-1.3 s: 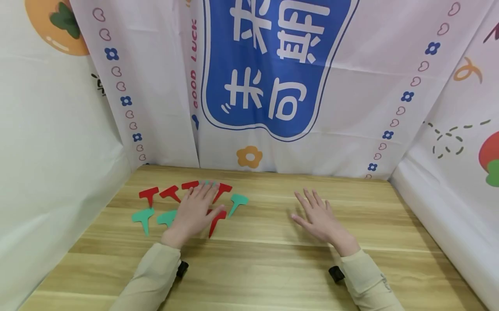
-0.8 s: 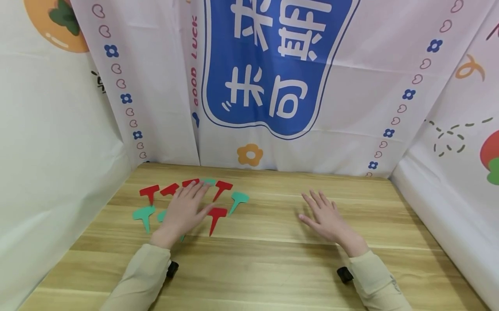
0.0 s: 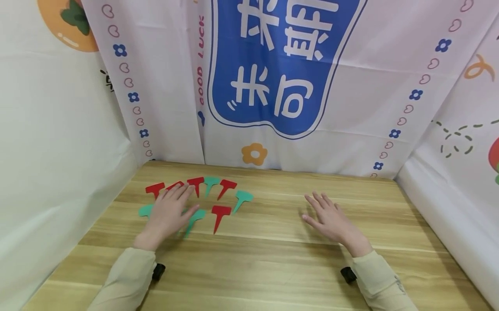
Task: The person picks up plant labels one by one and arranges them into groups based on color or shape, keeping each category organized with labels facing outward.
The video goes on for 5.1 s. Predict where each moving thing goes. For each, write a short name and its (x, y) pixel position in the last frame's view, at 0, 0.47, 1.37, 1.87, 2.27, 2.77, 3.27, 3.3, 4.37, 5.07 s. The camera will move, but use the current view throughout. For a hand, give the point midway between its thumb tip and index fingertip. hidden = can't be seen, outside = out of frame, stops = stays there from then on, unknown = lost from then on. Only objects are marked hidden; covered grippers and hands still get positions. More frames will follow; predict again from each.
left hand: (190, 197) (171, 202) (142, 215) (138, 221) (137, 227) (138, 230) unknown

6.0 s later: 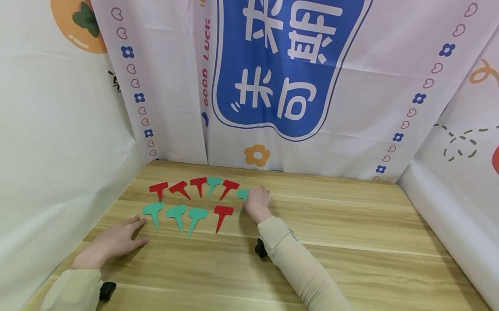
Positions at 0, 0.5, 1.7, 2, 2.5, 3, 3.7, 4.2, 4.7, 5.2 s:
green T-shaped plant label: (244, 196) (243, 197) (243, 194) (244, 194) (245, 193) (246, 193) (257, 192) (268, 191) (280, 190) (293, 190)
right hand: (244, 201) (244, 201) (245, 204) (245, 205) (245, 206) (247, 206) (255, 200) (267, 199) (277, 198) (290, 198)

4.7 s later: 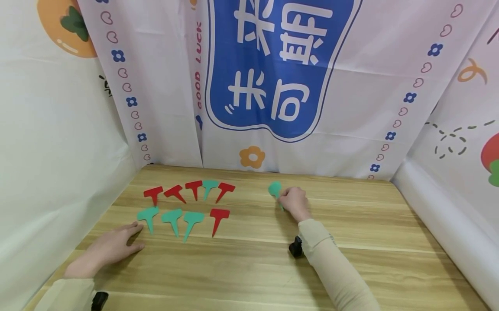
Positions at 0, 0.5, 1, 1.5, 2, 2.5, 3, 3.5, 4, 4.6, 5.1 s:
green T-shaped plant label: (276, 191) (288, 191) (299, 191) (312, 193) (325, 196) (333, 199) (340, 202) (345, 204) stops
right hand: (273, 199) (286, 199) (297, 200) (309, 201) (321, 205) (330, 209) (338, 212) (345, 214) (347, 215) (349, 214) (351, 213)

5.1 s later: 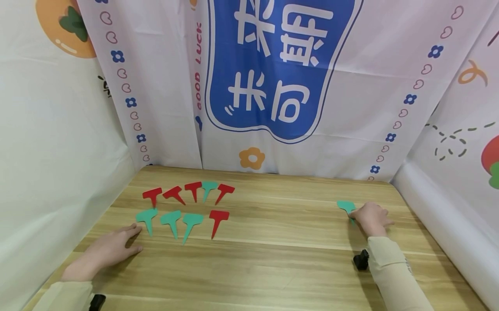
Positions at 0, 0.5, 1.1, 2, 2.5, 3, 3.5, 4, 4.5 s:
right hand: (351, 214) (346, 210) (341, 204) (342, 209) stops

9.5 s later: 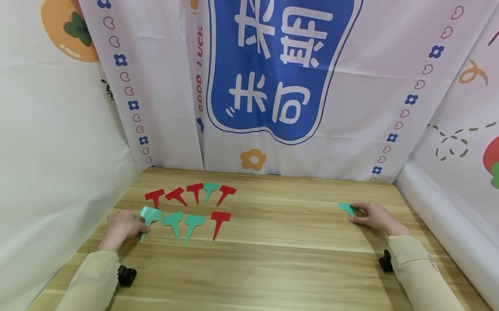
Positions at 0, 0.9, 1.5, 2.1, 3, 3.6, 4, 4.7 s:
green T-shaped plant label: (150, 217) (152, 216) (154, 216) (157, 215) (183, 208) (212, 203) (230, 201) (267, 200)
left hand: (136, 228) (137, 228) (139, 229) (143, 227) (171, 218) (200, 214) (217, 211) (249, 208)

